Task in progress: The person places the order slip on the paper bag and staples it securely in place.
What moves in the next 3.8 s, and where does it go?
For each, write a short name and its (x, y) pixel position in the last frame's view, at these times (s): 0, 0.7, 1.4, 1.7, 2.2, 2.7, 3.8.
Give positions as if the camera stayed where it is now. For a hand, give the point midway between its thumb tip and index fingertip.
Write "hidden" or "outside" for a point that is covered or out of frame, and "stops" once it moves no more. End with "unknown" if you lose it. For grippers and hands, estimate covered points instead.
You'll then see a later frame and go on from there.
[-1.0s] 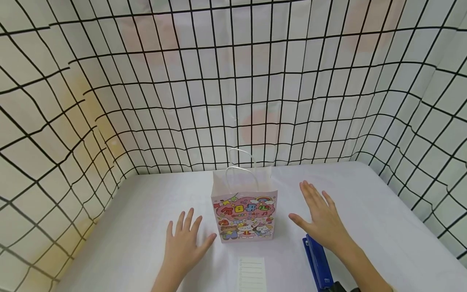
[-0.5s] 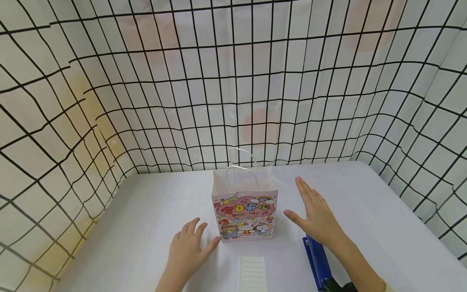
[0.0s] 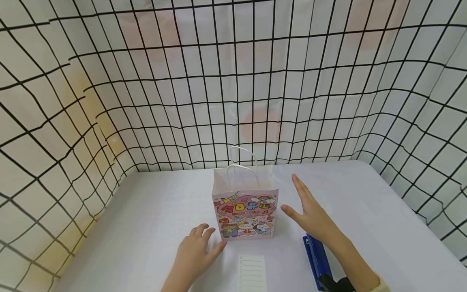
left hand: (223, 236) (232, 241) (242, 245) (245, 248) (250, 258) (249, 260) (246, 247)
right hand: (289, 190) (282, 187) (274, 183) (272, 182) stops

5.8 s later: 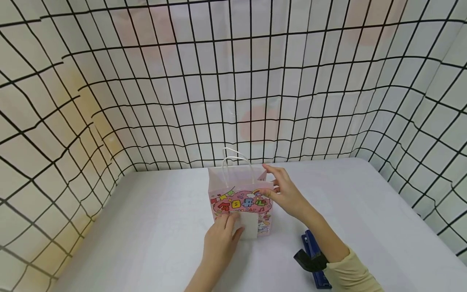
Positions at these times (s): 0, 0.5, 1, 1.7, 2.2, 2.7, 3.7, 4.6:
white lined order slip: (245, 225) (244, 228) (235, 216) (239, 206) (241, 205) (243, 206) (250, 205) (249, 204)
left hand: (245, 223) (240, 216) (234, 202) (236, 188) (238, 185) (227, 178) (228, 185) (228, 188)
right hand: (263, 178) (264, 177) (262, 180) (259, 183) stops

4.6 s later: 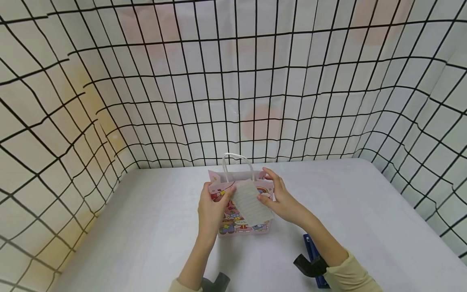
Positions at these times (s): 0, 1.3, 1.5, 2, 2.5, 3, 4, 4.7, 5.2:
white lined order slip: (252, 203) (252, 203) (251, 204) (242, 209) stops
right hand: (263, 183) (263, 184) (265, 180) (260, 178) (258, 183) (253, 185) (253, 186) (254, 186) (257, 180)

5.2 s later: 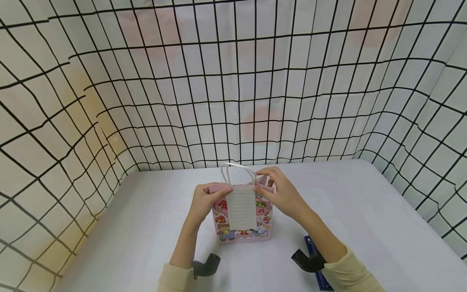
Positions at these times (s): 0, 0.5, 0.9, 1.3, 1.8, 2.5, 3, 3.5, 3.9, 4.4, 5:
blue stapler: (317, 260) (317, 260) (317, 260) (317, 260) (317, 260) (319, 259) (320, 259) (322, 258) (320, 246) (310, 234) (292, 225)
right hand: (257, 181) (274, 193) (291, 215) (311, 224) (327, 244) (327, 263) (327, 271) (329, 265) (328, 245) (325, 222) (311, 213)

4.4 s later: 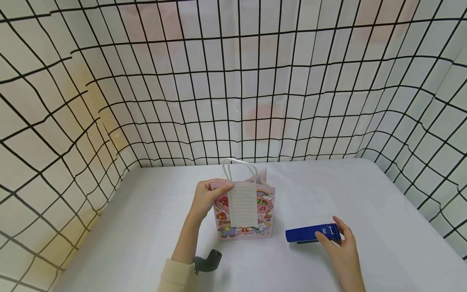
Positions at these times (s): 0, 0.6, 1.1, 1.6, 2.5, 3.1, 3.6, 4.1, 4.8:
blue stapler: (313, 234) (295, 224) (299, 211) (297, 192) (295, 174) (289, 157) (282, 149) (269, 142) (258, 143)
right hand: (327, 221) (312, 211) (316, 200) (308, 186) (300, 168) (288, 155) (279, 148) (266, 142) (256, 144)

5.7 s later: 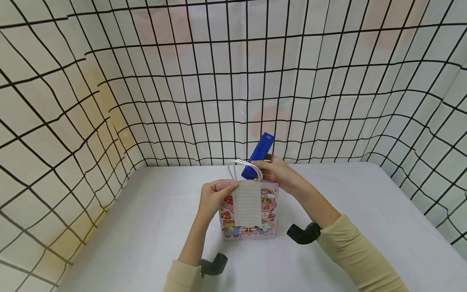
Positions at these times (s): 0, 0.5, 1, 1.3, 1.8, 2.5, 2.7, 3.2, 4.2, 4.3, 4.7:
white lined order slip: (247, 204) (247, 204) (247, 205) (247, 205) (248, 206) (248, 214) (247, 213) (247, 214) stops
blue stapler: (258, 156) (256, 158) (253, 161) (252, 162) (249, 165) (248, 165) stops
left hand: (240, 185) (240, 184) (241, 183) (241, 183) (240, 184) (240, 185) (241, 185) (248, 185) stops
right hand: (259, 161) (257, 163) (254, 166) (253, 168) (250, 171) stops

